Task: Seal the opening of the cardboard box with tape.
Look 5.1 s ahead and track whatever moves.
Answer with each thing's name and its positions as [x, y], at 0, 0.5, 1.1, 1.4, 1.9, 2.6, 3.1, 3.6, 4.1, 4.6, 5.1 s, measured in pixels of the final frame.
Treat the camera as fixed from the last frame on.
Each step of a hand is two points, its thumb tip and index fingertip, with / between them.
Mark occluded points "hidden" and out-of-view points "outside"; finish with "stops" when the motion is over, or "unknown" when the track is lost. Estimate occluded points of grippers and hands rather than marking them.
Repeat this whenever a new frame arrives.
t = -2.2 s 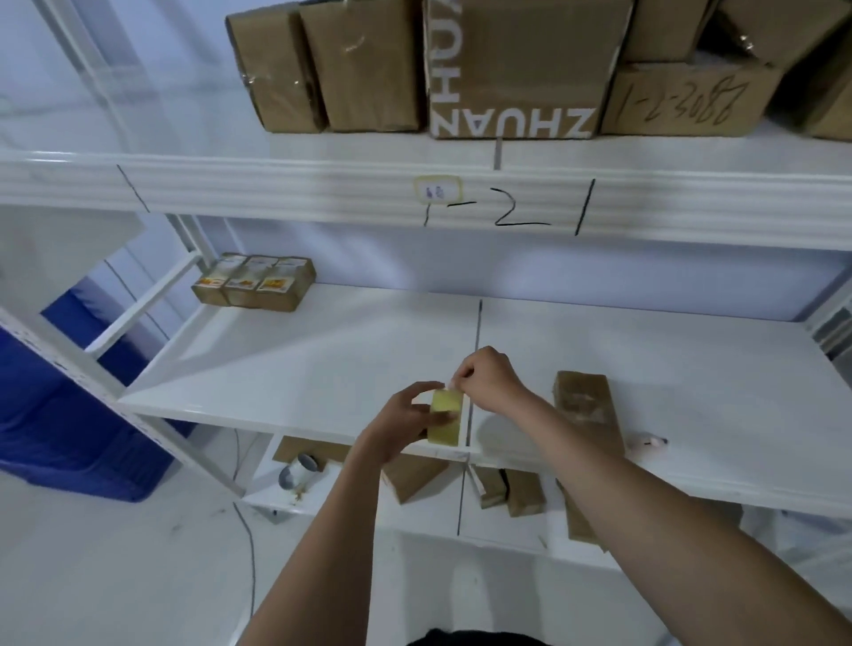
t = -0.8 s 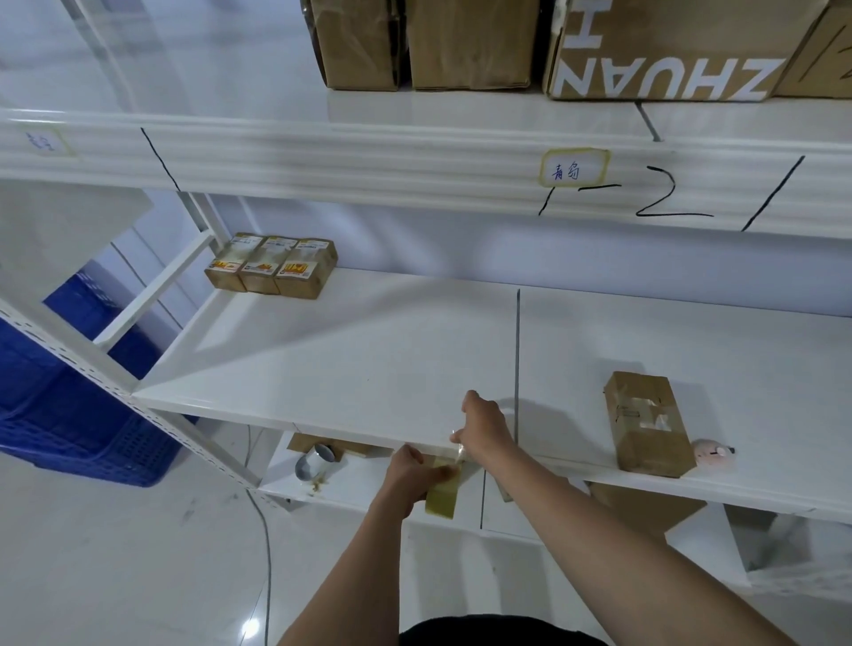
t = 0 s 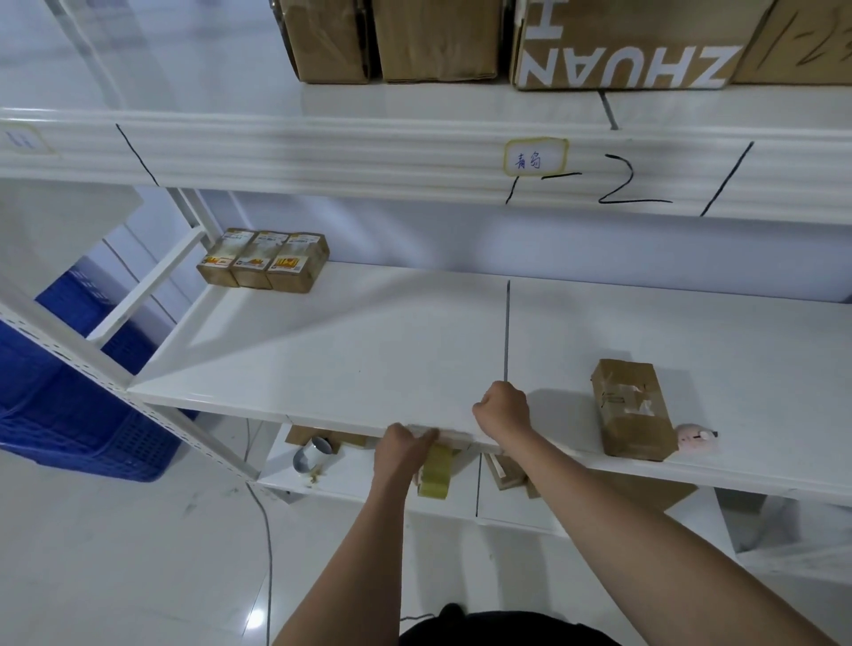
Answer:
strip of clear tape: hidden hidden hidden hidden [523, 449] [525, 447] [526, 444] [578, 385] [620, 386] [649, 380] [663, 384]
left hand: [435, 427]/[417, 442] [509, 469]/[512, 475] [506, 467]/[511, 473] [508, 462]/[511, 468] [507, 433]/[501, 454] [516, 437]/[498, 452] [514, 440]/[504, 455] [517, 413]/[534, 449] [617, 369]/[613, 373] [624, 377]/[626, 377] [638, 378]/[632, 381]
right hand: [490, 410]/[490, 412] [546, 475]/[542, 473] [528, 475]/[520, 465] [520, 468]/[519, 467] [531, 472]/[522, 471] [540, 467]/[538, 465] [544, 445]/[545, 446] [576, 366]/[580, 361] [611, 374]/[636, 377] [676, 389]/[682, 392] [713, 396]/[695, 378]

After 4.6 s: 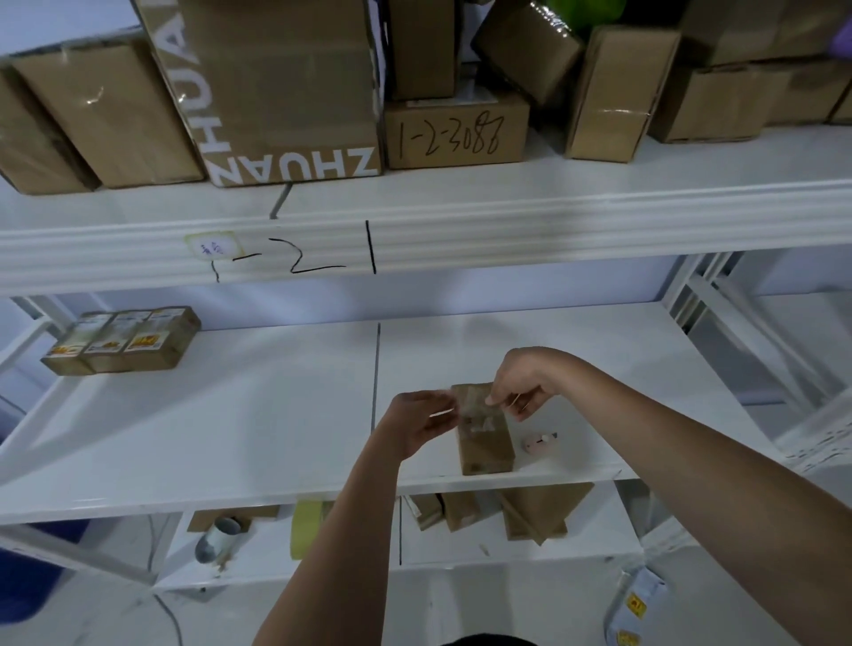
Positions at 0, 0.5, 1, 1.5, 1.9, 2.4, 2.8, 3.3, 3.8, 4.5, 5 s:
small brown cardboard box: [483, 429] [483, 429] [483, 429] [483, 429] [483, 429] [483, 429] [483, 429] [483, 429] [483, 429] [482, 430] [475, 387]
strip of clear tape: [471, 400] [488, 401] [484, 405] [482, 414] [483, 418] [482, 420] [482, 423] [481, 426] [480, 423] hidden hidden
left hand: [451, 401]/[455, 400] [464, 400]/[463, 402] [458, 403]/[453, 409] [450, 414]/[449, 425] [451, 418]/[449, 429] [451, 424]/[448, 433] [452, 426]/[448, 436] [459, 428]/[447, 443] [440, 421]/[440, 436] [450, 422]/[448, 432] [473, 372]/[464, 386]
right hand: [491, 404]/[499, 405] [526, 403]/[517, 390] [515, 398]/[516, 398] [510, 406]/[514, 407] [518, 415]/[517, 414] [518, 416]/[521, 411] [518, 421]/[521, 417] [511, 425]/[512, 424] [514, 414]/[517, 411] [510, 411]/[510, 409] [486, 360]/[490, 369]

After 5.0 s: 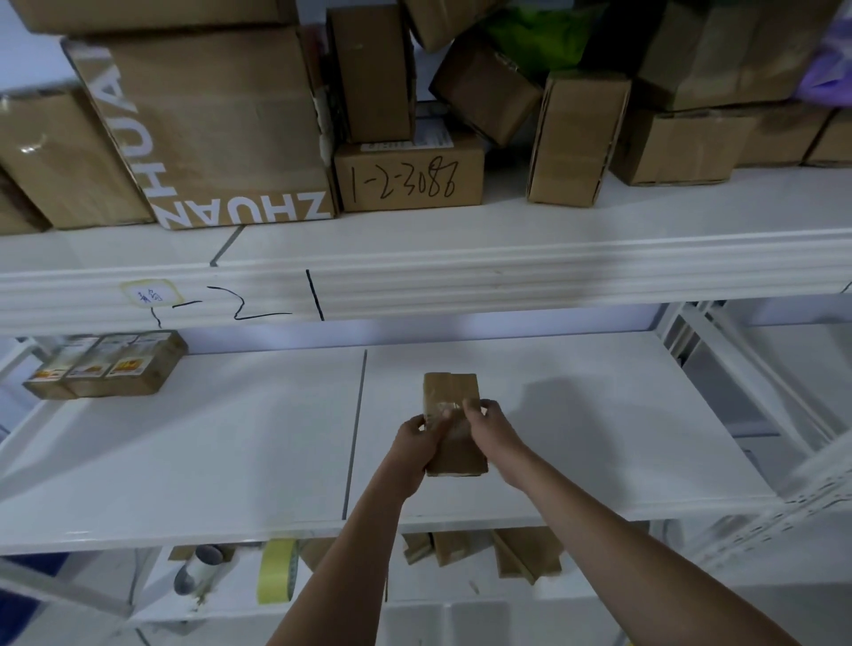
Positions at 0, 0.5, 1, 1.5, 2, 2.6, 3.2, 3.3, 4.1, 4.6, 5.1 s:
small brown cardboard box: [454, 422] [453, 420] [457, 413] [452, 400] [447, 397] [446, 397] [452, 408] [463, 405] [446, 401] [452, 400] [470, 403]
left hand: [451, 408]/[445, 420] [440, 397]/[445, 420] [431, 397]/[457, 404] [420, 398]/[446, 396] [421, 400]/[445, 393] [441, 381]/[445, 395] [429, 394]/[445, 413] [424, 405]/[425, 403] [439, 383]/[449, 395] [436, 377]/[442, 395] [444, 392]/[437, 375]
right hand: [465, 395]/[472, 403] [464, 400]/[464, 401] [478, 384]/[459, 394] [482, 379]/[451, 393] [474, 383]/[451, 380] [452, 382]/[451, 380] [459, 387]/[469, 391] [459, 391]/[480, 394] [453, 383]/[457, 385] [455, 371]/[448, 399] [457, 380]/[485, 393]

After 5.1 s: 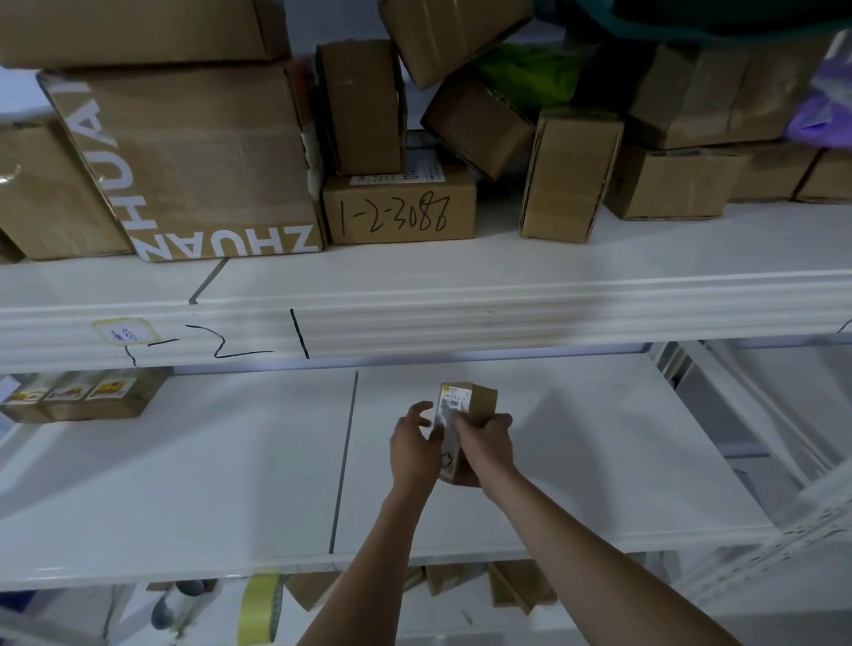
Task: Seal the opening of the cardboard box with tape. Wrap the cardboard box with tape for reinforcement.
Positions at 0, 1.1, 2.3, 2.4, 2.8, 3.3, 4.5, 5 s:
yellowish roll of packing tape: [261, 609] [261, 609] [261, 609] [261, 609] [260, 613] [252, 624] [222, 558] [318, 522]
small brown cardboard box: [463, 429] [448, 484] [443, 491] stops
left hand: [436, 419]/[429, 401] [426, 466]/[426, 473] [356, 498]/[357, 484] [333, 510]/[334, 496] [256, 579]/[228, 577] [245, 594]/[251, 599] [220, 528]/[230, 519] [332, 504]/[338, 488]
right hand: [450, 407]/[478, 419] [453, 458]/[471, 469] [417, 461]/[426, 442] [387, 471]/[395, 449] [304, 552]/[291, 563] [260, 561]/[277, 571] [248, 525]/[252, 525] [371, 491]/[370, 496]

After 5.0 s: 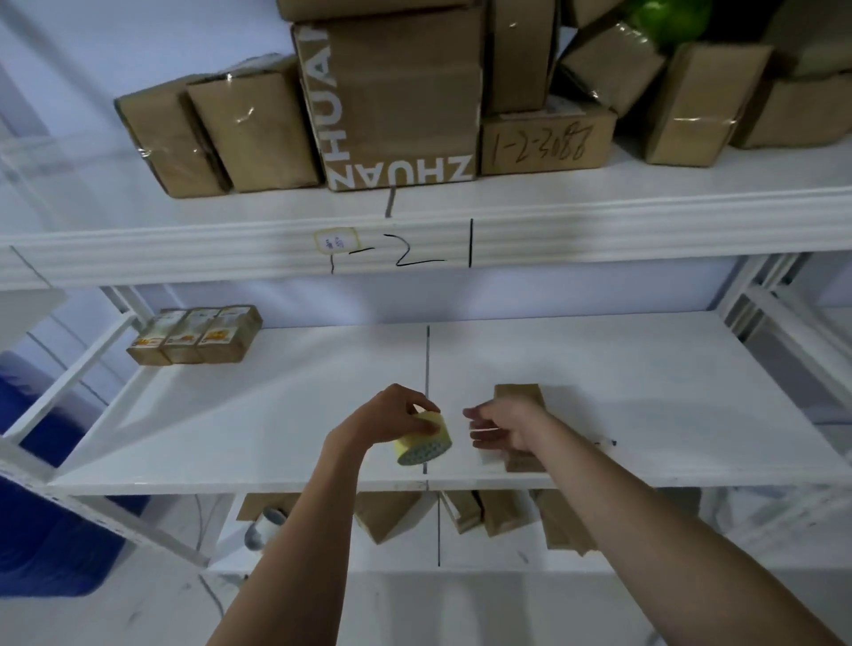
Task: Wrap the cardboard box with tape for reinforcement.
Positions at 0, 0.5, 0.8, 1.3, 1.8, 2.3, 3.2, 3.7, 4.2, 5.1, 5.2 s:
yellowish roll of packing tape: [422, 440] [499, 425] [495, 415] [487, 412] [455, 425] [458, 427] [456, 433] [457, 435] [453, 433] [443, 430] [446, 425]
small brown cardboard box: [523, 426] [523, 426] [523, 426] [523, 426] [523, 426] [523, 426] [523, 426] [523, 426] [509, 427] stops
left hand: [436, 424]/[439, 412] [494, 403]/[473, 416] [494, 395]/[483, 411] [495, 392]/[467, 402] [484, 407]/[462, 414] [485, 408]/[462, 415] [484, 414]/[462, 419] [484, 417]/[464, 422] [479, 418]/[458, 422] [471, 410]/[445, 420] [475, 406]/[447, 417]
right hand: [466, 417]/[465, 421] [530, 402]/[533, 404] [530, 394]/[536, 398] [549, 391]/[556, 393] [553, 406]/[560, 410] [556, 412]/[565, 418] [553, 420]/[562, 426] [554, 423]/[567, 424] [508, 394]/[544, 394] [513, 387]/[531, 414] [518, 385]/[529, 412]

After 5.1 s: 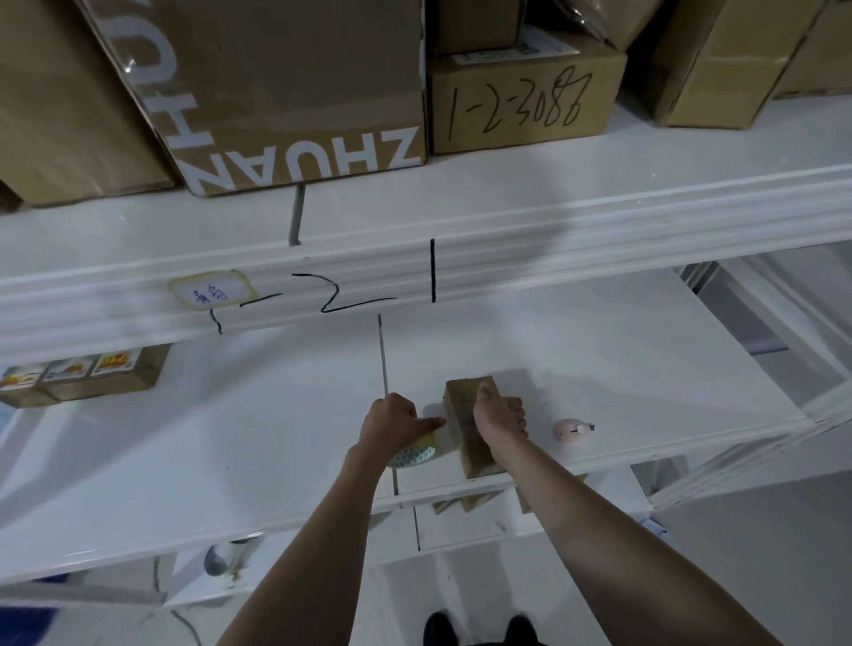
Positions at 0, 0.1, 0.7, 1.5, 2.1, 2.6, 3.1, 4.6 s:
yellowish roll of packing tape: [413, 448] [416, 442] [444, 427] [430, 451] [423, 450] [438, 436] [416, 444] [442, 419]
small brown cardboard box: [477, 426] [477, 425] [485, 421] [474, 421] [474, 423] [491, 419] [493, 413] [492, 406]
left hand: [441, 416]/[413, 432] [445, 412]/[415, 428] [455, 395]/[443, 413] [445, 424]/[432, 438] [438, 421]/[417, 438] [447, 410]/[438, 425] [444, 415]/[420, 429] [448, 398]/[433, 412]
right hand: [484, 383]/[505, 407] [489, 380]/[502, 405] [491, 372]/[499, 364] [473, 395]/[482, 372] [453, 407]/[476, 369] [474, 403]/[489, 371] [474, 398]/[493, 363] [478, 410]/[476, 397]

